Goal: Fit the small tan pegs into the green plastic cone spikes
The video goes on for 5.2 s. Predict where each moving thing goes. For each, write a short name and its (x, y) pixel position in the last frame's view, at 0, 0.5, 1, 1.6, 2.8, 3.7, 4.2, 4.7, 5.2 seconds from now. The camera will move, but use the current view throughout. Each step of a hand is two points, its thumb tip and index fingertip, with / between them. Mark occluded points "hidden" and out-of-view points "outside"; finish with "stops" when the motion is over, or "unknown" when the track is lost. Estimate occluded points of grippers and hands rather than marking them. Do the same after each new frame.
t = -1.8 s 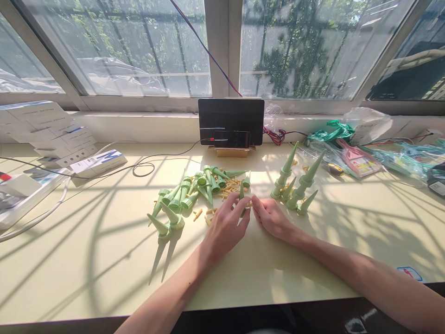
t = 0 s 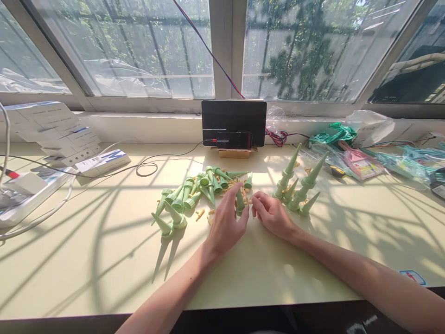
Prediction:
left hand: (247, 206)/(244, 184) (251, 202)/(237, 180) (250, 203)/(242, 184) (249, 205)/(241, 185) (246, 204)/(242, 189) (248, 205)/(246, 194) stops
right hand: (252, 198)/(253, 209) (251, 205)/(248, 203) (248, 208)/(246, 204) (246, 210)/(246, 205) (252, 202)/(249, 203) stops

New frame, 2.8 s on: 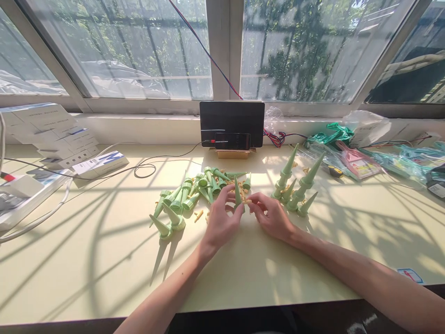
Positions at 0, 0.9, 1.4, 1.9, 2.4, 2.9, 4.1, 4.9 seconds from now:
green plastic cone spike: (238, 196) (238, 197) (238, 198) (239, 199) (238, 198) (238, 197) (242, 200) (255, 201)
left hand: (244, 205)/(241, 189) (247, 205)/(244, 194) (247, 206)/(244, 195) (248, 206)/(244, 195) (246, 202)/(243, 196) (246, 202)/(243, 206) (249, 203)/(245, 210) (249, 205)/(249, 214)
right hand: (250, 203)/(247, 204) (250, 205)/(247, 207) (249, 205)/(248, 208) (249, 204)/(248, 208) (248, 205)/(245, 205) (245, 213)/(244, 201) (245, 213)/(243, 201) (250, 208)/(249, 203)

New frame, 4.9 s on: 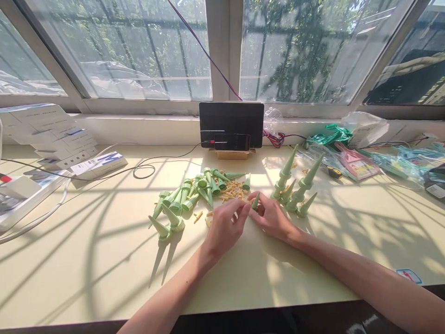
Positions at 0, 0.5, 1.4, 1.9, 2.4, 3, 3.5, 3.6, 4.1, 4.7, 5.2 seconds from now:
green plastic cone spike: (255, 202) (253, 204) (171, 226) (147, 237) (141, 240) (144, 242) stops
small tan peg: hidden hidden (154, 243) (144, 255) (140, 254) (138, 253) (135, 256) stops
left hand: (249, 206)/(248, 215) (261, 228)/(255, 238) (261, 225)/(248, 237) (265, 230)/(249, 242) (264, 230)/(248, 243) (261, 219)/(246, 235) (249, 208)/(247, 223) (249, 213)/(242, 228) (253, 219)/(241, 237) (191, 200)/(189, 207) (166, 232)/(154, 225)
right hand: (250, 209)/(249, 204) (248, 204)/(249, 206) (164, 236)/(164, 241) (154, 244)/(145, 247) (155, 240)/(141, 246) (163, 238)/(142, 244) (220, 187)/(215, 188) (236, 180)/(232, 182) (232, 202)/(233, 209) (227, 206)/(225, 209) (227, 207)/(225, 211)

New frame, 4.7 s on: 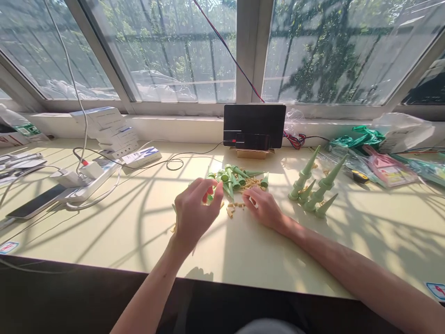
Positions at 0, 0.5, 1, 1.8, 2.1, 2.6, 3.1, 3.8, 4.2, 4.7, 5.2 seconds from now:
green plastic cone spike: (181, 217) (181, 217) (188, 212) (190, 204) (188, 200) stops
small tan peg: (173, 229) (174, 227) (181, 221) (185, 213) (183, 211) stops
left hand: (219, 187)/(217, 193) (195, 213)/(185, 207) (197, 210)/(192, 213) (199, 204)/(195, 203) (198, 203)/(195, 196) (204, 221)/(195, 227) (212, 211)/(209, 221) (242, 196)/(245, 202) (230, 192)/(235, 194) (234, 190)/(232, 175) (233, 188)/(233, 178)
right hand: (246, 198)/(244, 201) (246, 199)/(243, 202) (244, 199)/(243, 203) (245, 200)/(243, 205) (244, 200)/(244, 206) (244, 200)/(243, 205) (244, 200)/(243, 205) (251, 190)/(248, 193) stops

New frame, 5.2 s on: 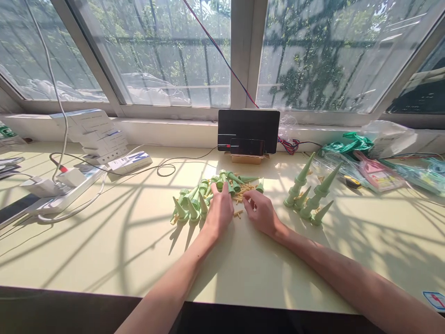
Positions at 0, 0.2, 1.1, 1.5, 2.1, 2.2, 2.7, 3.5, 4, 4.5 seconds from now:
green plastic cone spike: (220, 186) (220, 185) (250, 194) (252, 198) (250, 196) (248, 194) (243, 190) (242, 187) (237, 185) (238, 184)
left hand: (228, 196)/(228, 185) (228, 194)/(229, 183) (254, 202)/(248, 197) (254, 209)/(252, 202) (250, 207)/(250, 198) (249, 204)/(248, 195) (246, 200)/(245, 192) (245, 198)/(245, 191) (240, 195)/(242, 191) (243, 195)/(242, 190)
right hand: (245, 199)/(241, 201) (246, 199)/(242, 200) (257, 190)/(253, 188) (254, 193)/(256, 198) (257, 191)/(255, 194) (260, 189)/(257, 191) (260, 192)/(258, 187) (258, 195)/(251, 192) (249, 200)/(245, 197) (249, 196)/(247, 201)

